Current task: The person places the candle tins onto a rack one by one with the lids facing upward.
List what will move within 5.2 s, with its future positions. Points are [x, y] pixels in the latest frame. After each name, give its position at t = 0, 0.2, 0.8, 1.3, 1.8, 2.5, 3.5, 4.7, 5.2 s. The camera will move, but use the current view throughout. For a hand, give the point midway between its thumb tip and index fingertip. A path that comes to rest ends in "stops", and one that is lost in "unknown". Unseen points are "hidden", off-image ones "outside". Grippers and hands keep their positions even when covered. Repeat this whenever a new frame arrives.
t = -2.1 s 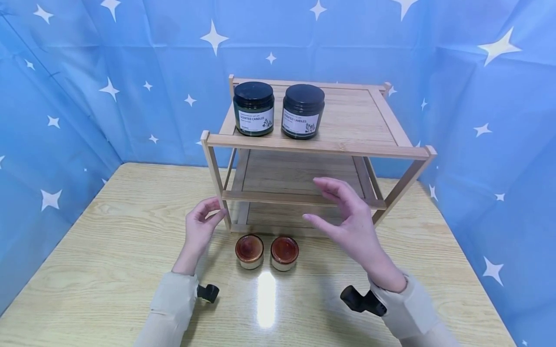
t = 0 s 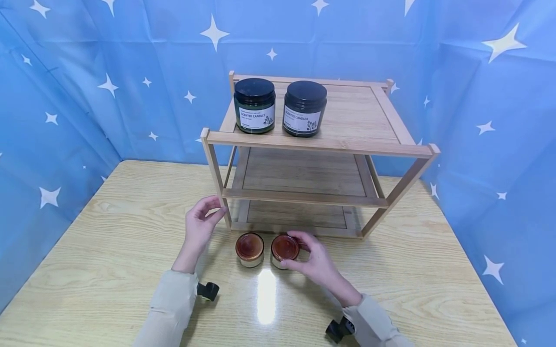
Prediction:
amber candle jar with black lid: [285, 251] [285, 251] [285, 250] [285, 251] [285, 250] [285, 250] [300, 239] [332, 223] [350, 211]
right hand: [291, 249] [291, 249] [290, 250] [291, 251] [289, 253] [291, 253] [304, 239] [336, 223] [354, 211]

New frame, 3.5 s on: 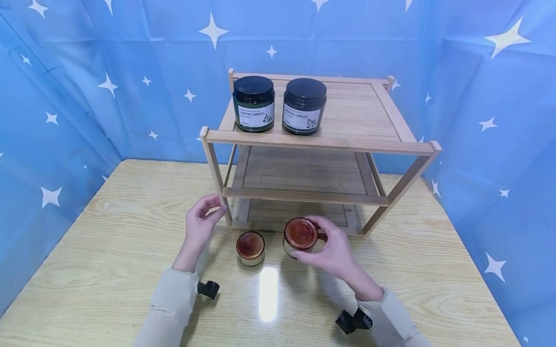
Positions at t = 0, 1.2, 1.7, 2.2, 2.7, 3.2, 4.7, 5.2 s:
amber candle jar with black lid: [300, 238] [332, 222] [350, 210] [367, 195] [387, 177] [397, 147] [375, 97] [378, 93]
right hand: [305, 237] [337, 221] [354, 210] [371, 195] [388, 176] [399, 142] [376, 97] [380, 90]

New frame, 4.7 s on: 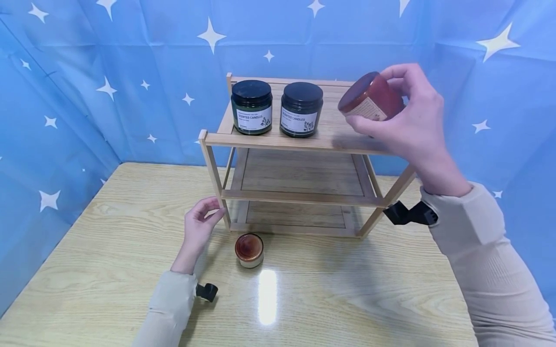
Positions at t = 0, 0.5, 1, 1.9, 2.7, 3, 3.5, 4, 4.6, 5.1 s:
amber candle jar with black lid: [370, 100] [373, 97] [368, 96] [360, 102] [350, 109] [347, 109] [344, 112] stops
right hand: [371, 100] [375, 93] [372, 92] [366, 98] [350, 100] [349, 101] [344, 103] [348, 102] [366, 105] [371, 121]

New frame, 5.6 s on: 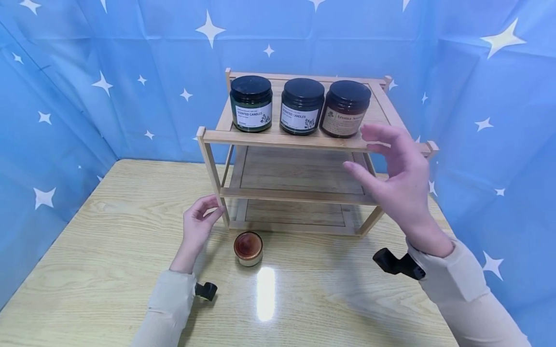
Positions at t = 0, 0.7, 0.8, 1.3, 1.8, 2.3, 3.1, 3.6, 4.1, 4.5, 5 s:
right hand: [363, 149] [333, 192] [328, 197] [313, 212] [293, 227] [279, 239] [262, 249] [254, 248] [253, 249] [254, 249] [260, 248]

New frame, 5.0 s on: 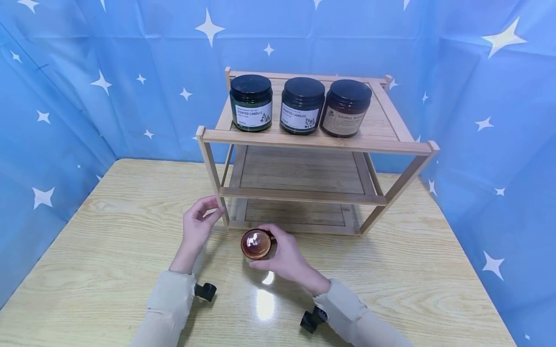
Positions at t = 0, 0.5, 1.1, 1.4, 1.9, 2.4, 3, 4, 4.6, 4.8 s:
amber candle jar with black lid: [256, 245] [264, 242] [283, 233] [293, 231] [315, 224] [351, 205] [381, 191] [421, 148] [425, 116] [426, 110]
right hand: [260, 247] [267, 245] [285, 235] [295, 232] [318, 224] [354, 204] [383, 188] [427, 140] [426, 107] [427, 99]

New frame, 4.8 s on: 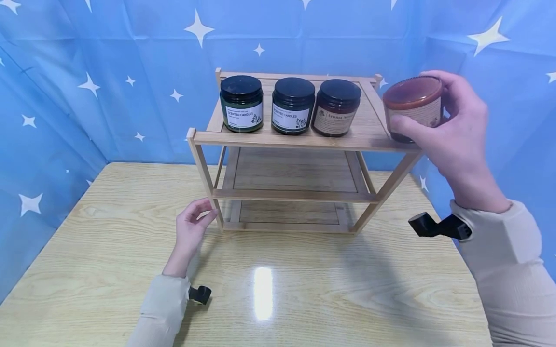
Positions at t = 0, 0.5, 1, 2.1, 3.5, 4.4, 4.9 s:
amber candle jar with black lid: [414, 109] [416, 101] [411, 104] [404, 106] [382, 109] [375, 110] [375, 110]
right hand: [415, 98] [414, 98] [410, 105] [405, 105] [382, 107] [379, 103] [389, 97]

